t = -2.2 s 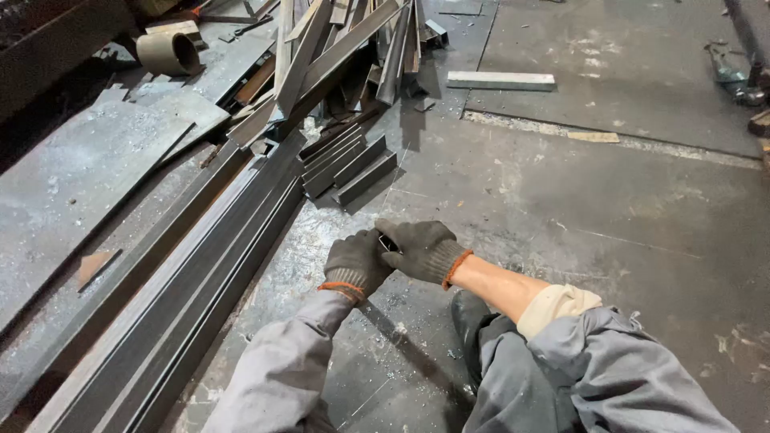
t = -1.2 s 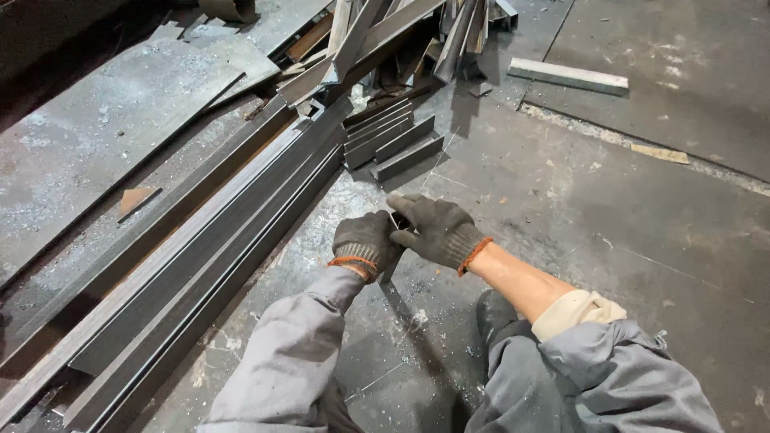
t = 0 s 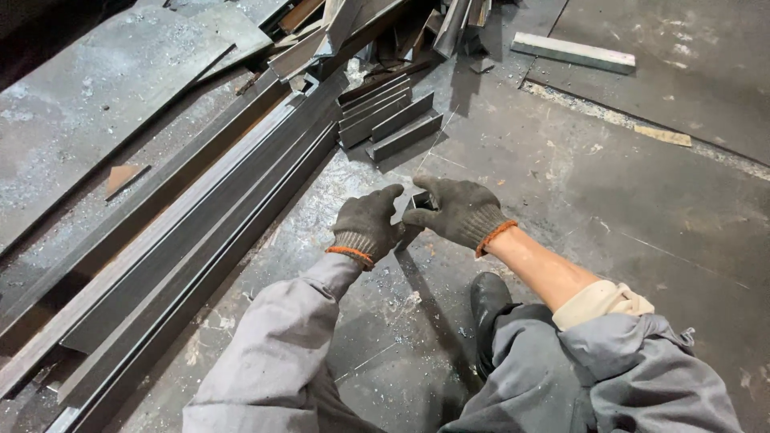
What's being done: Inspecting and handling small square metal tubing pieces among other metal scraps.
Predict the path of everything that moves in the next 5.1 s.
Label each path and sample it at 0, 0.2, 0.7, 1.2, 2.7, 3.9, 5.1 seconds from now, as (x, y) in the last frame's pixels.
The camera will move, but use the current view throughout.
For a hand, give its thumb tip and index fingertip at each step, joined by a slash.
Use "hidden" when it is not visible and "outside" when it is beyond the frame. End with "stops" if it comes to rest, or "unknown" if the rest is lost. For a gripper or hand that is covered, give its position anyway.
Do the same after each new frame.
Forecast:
left hand: (406, 227)/(398, 190) (424, 229)/(409, 207) (409, 224)/(397, 189) (408, 228)/(399, 192) (409, 237)/(381, 170) (410, 231)/(394, 211) (403, 214)/(397, 217)
right hand: (405, 220)/(420, 180) (405, 226)/(413, 187) (413, 217)/(403, 179) (408, 227)/(406, 180) (404, 228)/(396, 178) (409, 219)/(393, 193) (408, 210)/(399, 182)

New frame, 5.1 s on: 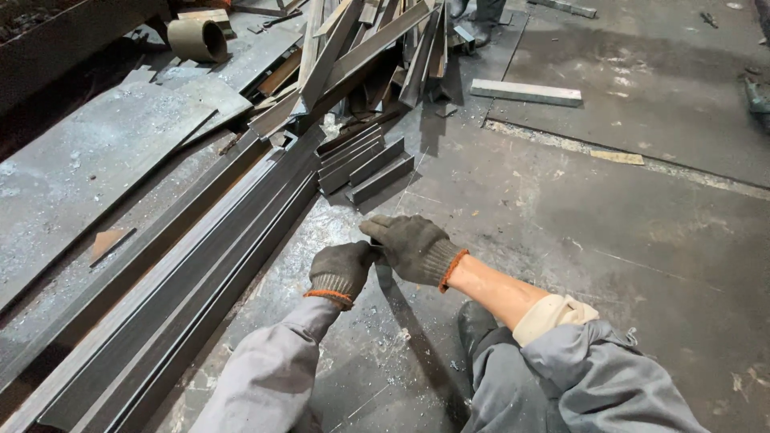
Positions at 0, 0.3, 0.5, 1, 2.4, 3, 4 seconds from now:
short square steel tube: (381, 259) (383, 263) (382, 263) (381, 258) (389, 262) (384, 264) (402, 265)
left hand: (374, 254)/(369, 257) (385, 257)/(369, 252) (389, 258)/(362, 250) (373, 256)/(367, 259) (380, 260)/(375, 254) (391, 273)/(371, 259) (405, 263)/(394, 243)
right hand: (375, 251)/(364, 226) (376, 257)/(362, 225) (381, 252)/(361, 226) (379, 248)/(363, 219) (379, 260)/(376, 221) (384, 265)/(366, 226) (402, 258)/(384, 226)

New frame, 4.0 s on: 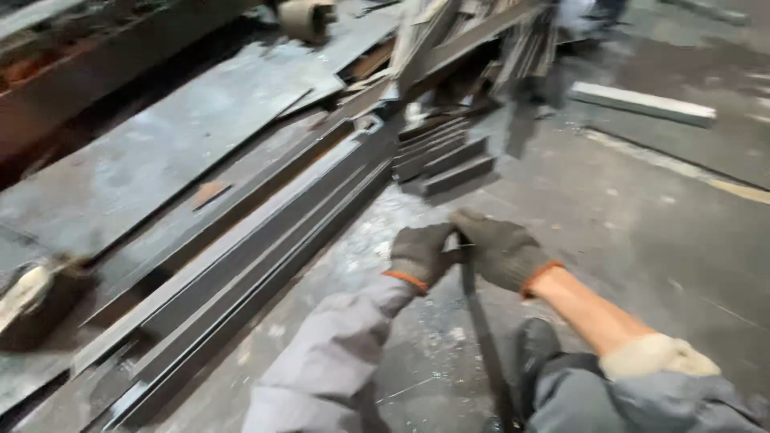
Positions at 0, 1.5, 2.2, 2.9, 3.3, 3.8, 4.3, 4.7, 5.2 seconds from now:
short square steel tube: (464, 256) (441, 263) (436, 259) (438, 256) (440, 255) (443, 260) (434, 262) (436, 261) (428, 263)
left hand: (468, 255)/(457, 234) (446, 268)/(425, 246) (442, 262)/(431, 239) (444, 262)/(430, 239) (441, 263)/(424, 237) (450, 273)/(430, 240) (437, 262)/(418, 246) stops
right hand: (466, 249)/(451, 216) (442, 257)/(431, 223) (432, 261)/(446, 244) (432, 253)/(438, 217) (432, 256)/(432, 223) (427, 256)/(435, 221) (431, 262)/(422, 238) (427, 259)/(436, 242) (433, 257)/(431, 239)

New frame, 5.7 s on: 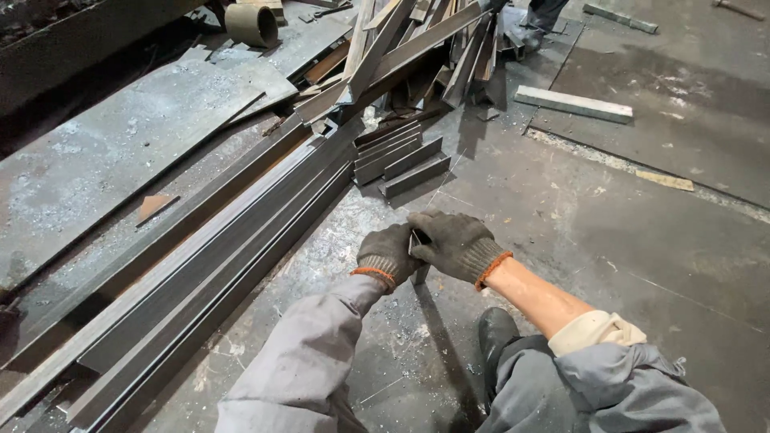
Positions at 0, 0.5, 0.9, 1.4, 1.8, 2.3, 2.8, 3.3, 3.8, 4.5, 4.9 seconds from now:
short square steel tube: (419, 255) (421, 250) (419, 257) (424, 259) (424, 258) (422, 259) (436, 246) (425, 253) (424, 250) (418, 250) (414, 253)
left hand: (423, 259)/(410, 241) (429, 260)/(414, 237) (425, 253)/(407, 243) (411, 251)/(414, 254) (423, 255)/(409, 245) (436, 273)/(409, 235) (415, 224)/(349, 148) (406, 217)/(322, 154) (412, 219)/(342, 163) (423, 245)/(367, 174) (429, 264)/(413, 204)
right hand: (415, 251)/(417, 214) (413, 247)/(419, 214) (424, 253)/(408, 225) (424, 245)/(416, 215) (436, 245)/(415, 216) (421, 253)/(413, 221) (446, 232)/(442, 210) (436, 243)/(432, 210) (434, 239)/(433, 217) (418, 238)/(425, 205) (416, 245)/(423, 222)

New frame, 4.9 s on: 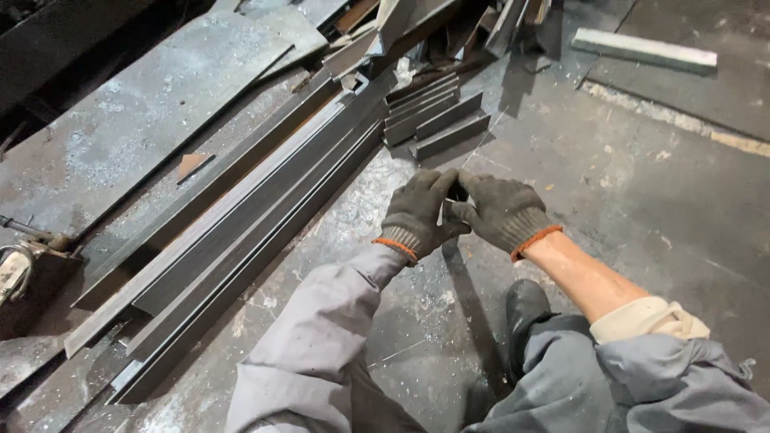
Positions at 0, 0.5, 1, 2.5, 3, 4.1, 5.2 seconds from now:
short square steel tube: (452, 216) (451, 220) (453, 220) (452, 219) (440, 242) (451, 233) (452, 233)
left hand: (467, 229)/(454, 164) (460, 223)/(449, 198) (460, 220)/(445, 198) (459, 223)/(438, 202) (458, 216)/(442, 201) (456, 217)/(443, 189) (459, 217)/(444, 190)
right hand: (455, 208)/(464, 185) (445, 215)/(457, 181) (453, 208)/(442, 182) (456, 211)/(434, 182) (459, 204)/(440, 177) (457, 200)/(444, 176) (457, 202)/(444, 170)

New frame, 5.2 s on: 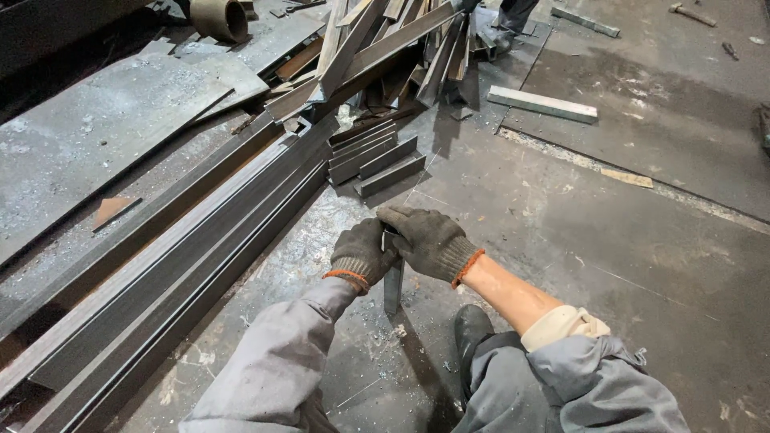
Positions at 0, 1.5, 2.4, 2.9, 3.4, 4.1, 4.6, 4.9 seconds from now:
right hand: (394, 240)/(380, 211) (384, 248)/(393, 197) (385, 242)/(410, 215) (386, 241)/(401, 209) (391, 243)/(389, 220) (392, 247)/(381, 221) stops

